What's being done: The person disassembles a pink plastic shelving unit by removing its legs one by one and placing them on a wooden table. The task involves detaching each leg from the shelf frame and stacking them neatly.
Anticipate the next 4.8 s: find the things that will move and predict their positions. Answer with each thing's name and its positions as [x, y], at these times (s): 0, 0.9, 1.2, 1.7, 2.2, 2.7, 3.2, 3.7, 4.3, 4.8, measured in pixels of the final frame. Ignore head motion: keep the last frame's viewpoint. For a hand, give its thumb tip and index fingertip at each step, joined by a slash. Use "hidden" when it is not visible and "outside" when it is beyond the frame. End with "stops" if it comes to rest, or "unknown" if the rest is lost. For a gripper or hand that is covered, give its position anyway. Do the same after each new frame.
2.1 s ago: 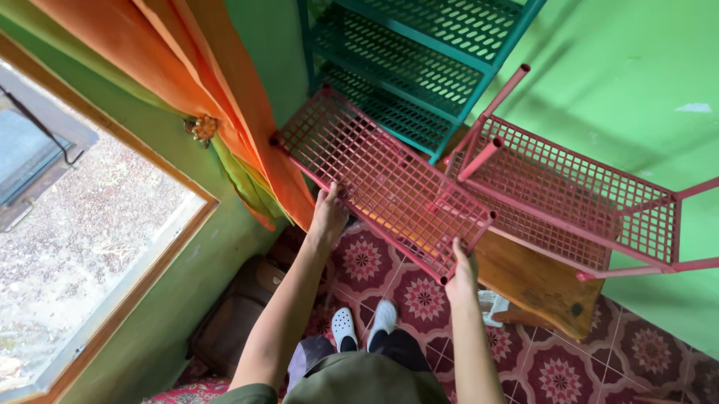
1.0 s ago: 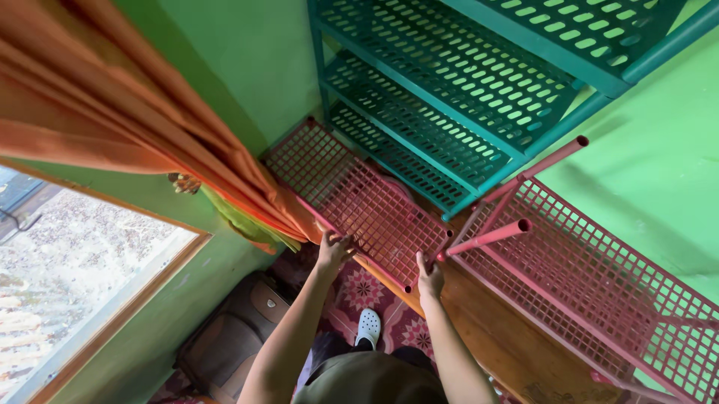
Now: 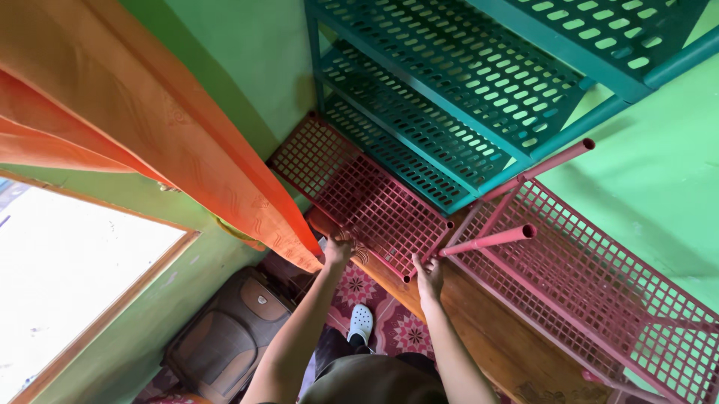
pink plastic tube leg: [488, 241] [488, 241] [488, 241] [503, 242] [509, 244] [492, 243] [446, 260] [435, 304] [443, 295] [437, 284]
left hand: [354, 239]/[340, 222] [432, 268]/[429, 260] [487, 266]/[480, 237] [524, 239]/[513, 245] [541, 250]/[515, 263] [500, 220]/[495, 232] [444, 275]/[447, 271] [433, 315]/[435, 309] [447, 319]/[449, 313] [441, 308]/[440, 306]
right hand: [414, 250]/[419, 246] [462, 291]/[462, 294] [489, 289]/[505, 285] [478, 255]/[486, 243] [467, 259]/[482, 255] [472, 272]/[486, 261] [430, 295]/[432, 286] [422, 315]/[419, 323] [434, 305]/[437, 291] [422, 305]/[429, 287]

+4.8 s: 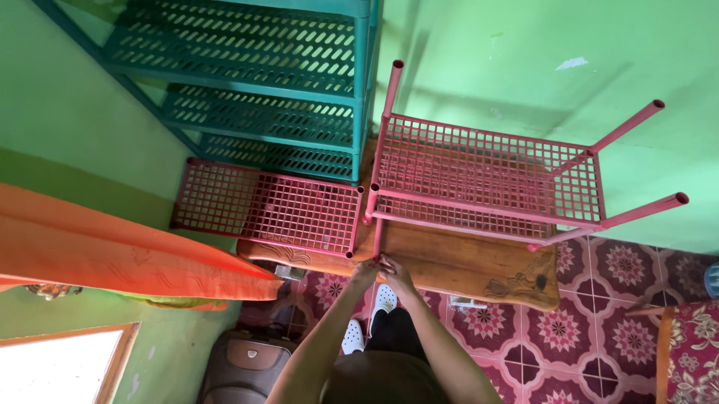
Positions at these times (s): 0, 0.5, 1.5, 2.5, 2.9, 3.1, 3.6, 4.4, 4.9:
pink plastic tube leg: [392, 90] [392, 90] [392, 90] [404, 87] [397, 105] [389, 122] [384, 172] [389, 241] [411, 244]
left hand: [390, 259]/[390, 257] [373, 213]/[367, 218] [406, 85]/[388, 71] [422, 73]/[408, 96] [399, 87]/[403, 87] [388, 106]/[393, 96] [379, 148]/[387, 140] [401, 260]/[394, 252] [383, 264]/[375, 241]
right hand: [376, 266]/[376, 246] [412, 224]/[414, 233] [396, 156]/[404, 134] [393, 135]/[400, 123] [393, 137]/[399, 122] [398, 145]/[396, 132] [399, 216]/[390, 213] [398, 283]/[398, 285] [407, 264]/[409, 270]

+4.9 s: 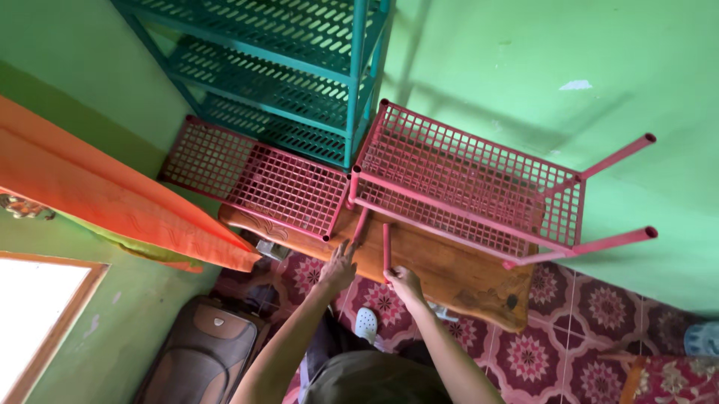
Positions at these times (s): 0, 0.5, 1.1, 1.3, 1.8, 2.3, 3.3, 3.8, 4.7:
pink plastic tube leg: [388, 249] [375, 233] [364, 237] stops
pink plastic tube leg: [615, 241] [615, 241] [615, 241] [615, 241] [615, 241] [615, 241] [628, 254] [634, 258] [617, 270]
left hand: [357, 265]/[354, 241] [355, 277]/[362, 248] [360, 272]/[352, 244] [365, 256]/[366, 246] [463, 279]/[457, 274] [579, 291]/[586, 271] [594, 272]/[587, 252] [603, 278]/[602, 251] [609, 292]/[587, 276]
right hand: [381, 268]/[381, 274] [365, 249]/[378, 228] [350, 249]/[371, 229] [369, 247]/[376, 236] [472, 282]/[467, 279] [609, 284]/[615, 277] [597, 238]/[605, 260] [607, 242]/[610, 260] [628, 269]/[603, 257]

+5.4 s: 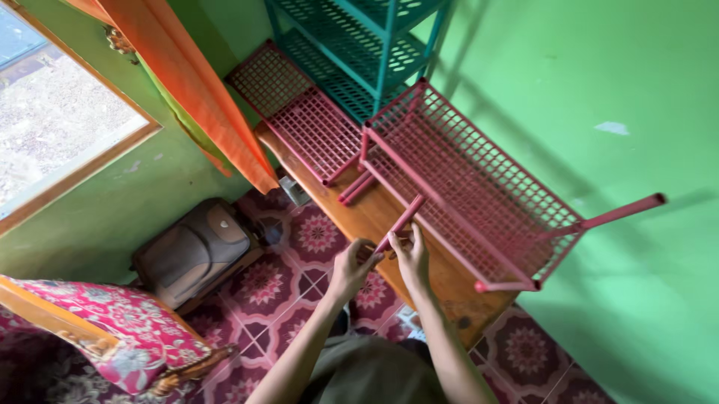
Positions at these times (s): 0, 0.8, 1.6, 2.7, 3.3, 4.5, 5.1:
pink plastic tube leg: [398, 227] [361, 200] [364, 187] stops
pink plastic tube leg: [624, 211] [624, 211] [624, 211] [624, 211] [616, 217] [555, 226] [429, 247]
left hand: [380, 256]/[374, 249] [349, 217]/[347, 213] [348, 216]/[353, 189] [517, 209]/[510, 207] [629, 216]/[609, 206] [571, 208]/[578, 207] [408, 283]/[410, 280]
right hand: [391, 233]/[403, 218] [350, 215]/[363, 207] [349, 194]/[372, 184] [542, 232]/[530, 244] [562, 233]/[571, 229] [535, 255]/[534, 244] [413, 269]/[417, 266]

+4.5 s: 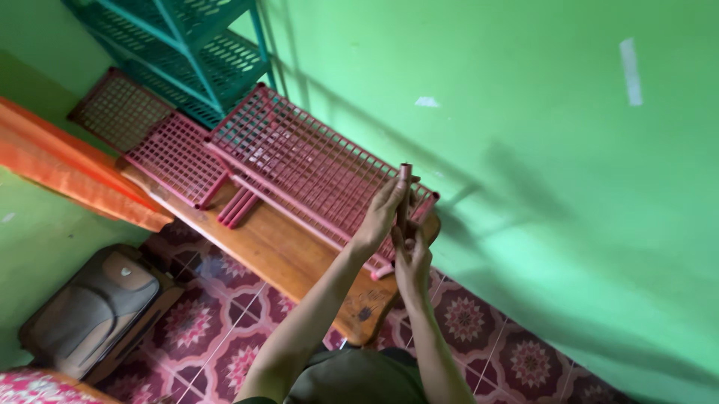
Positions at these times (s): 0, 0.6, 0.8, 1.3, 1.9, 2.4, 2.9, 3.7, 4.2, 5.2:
pink plastic tube leg: [403, 202] [294, 254] [267, 257] [262, 244] [266, 218] [259, 206] [255, 200] [265, 213] stops
left hand: [402, 183]/[418, 179] [278, 297]/[285, 291] [251, 298]/[257, 291] [249, 273]/[253, 268] [247, 248]/[242, 227] [245, 228]/[245, 203] [233, 218]/[235, 207] [277, 249]/[274, 253] [352, 266]/[353, 251] [392, 250]/[404, 249]
right hand: [395, 235]/[398, 223] [281, 281]/[288, 275] [264, 284]/[274, 269] [251, 258]/[260, 255] [252, 222]/[262, 221] [249, 203]/[263, 204] [250, 204]/[258, 211] [292, 274]/[296, 280] [379, 266]/[390, 265] [407, 238]/[406, 252]

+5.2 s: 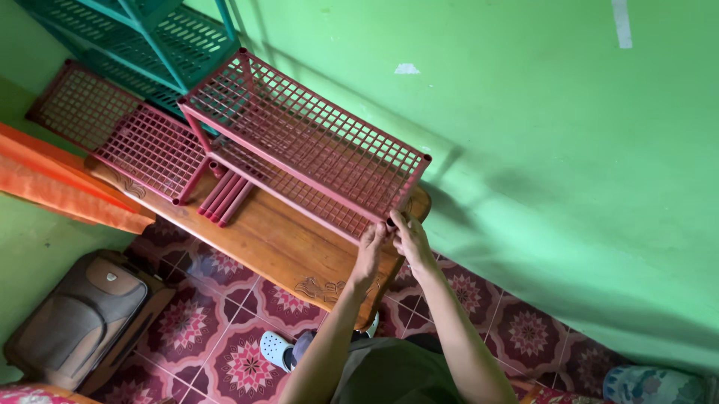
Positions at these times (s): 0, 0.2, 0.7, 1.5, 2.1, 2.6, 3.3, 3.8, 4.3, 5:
pink plastic shelving rack: [306, 139] [314, 134] [313, 140] [316, 138] [310, 153] [307, 158] [316, 138] stops
left hand: [380, 226]/[393, 224] [382, 223]/[396, 228] [356, 227]/[366, 228] [436, 191]/[433, 154] [419, 182]/[422, 150] [429, 180]/[425, 154] [356, 216]/[345, 229] [242, 266]/[237, 268] [209, 243]/[206, 240] [212, 141]/[197, 124]
right hand: [395, 212]/[394, 227] [396, 212]/[393, 224] [402, 213]/[391, 224] [417, 186]/[434, 168] [420, 168]/[413, 171] [421, 177]/[424, 162] [390, 212]/[397, 210] [281, 257]/[289, 255] [230, 243]/[231, 239] [205, 134]/[198, 112]

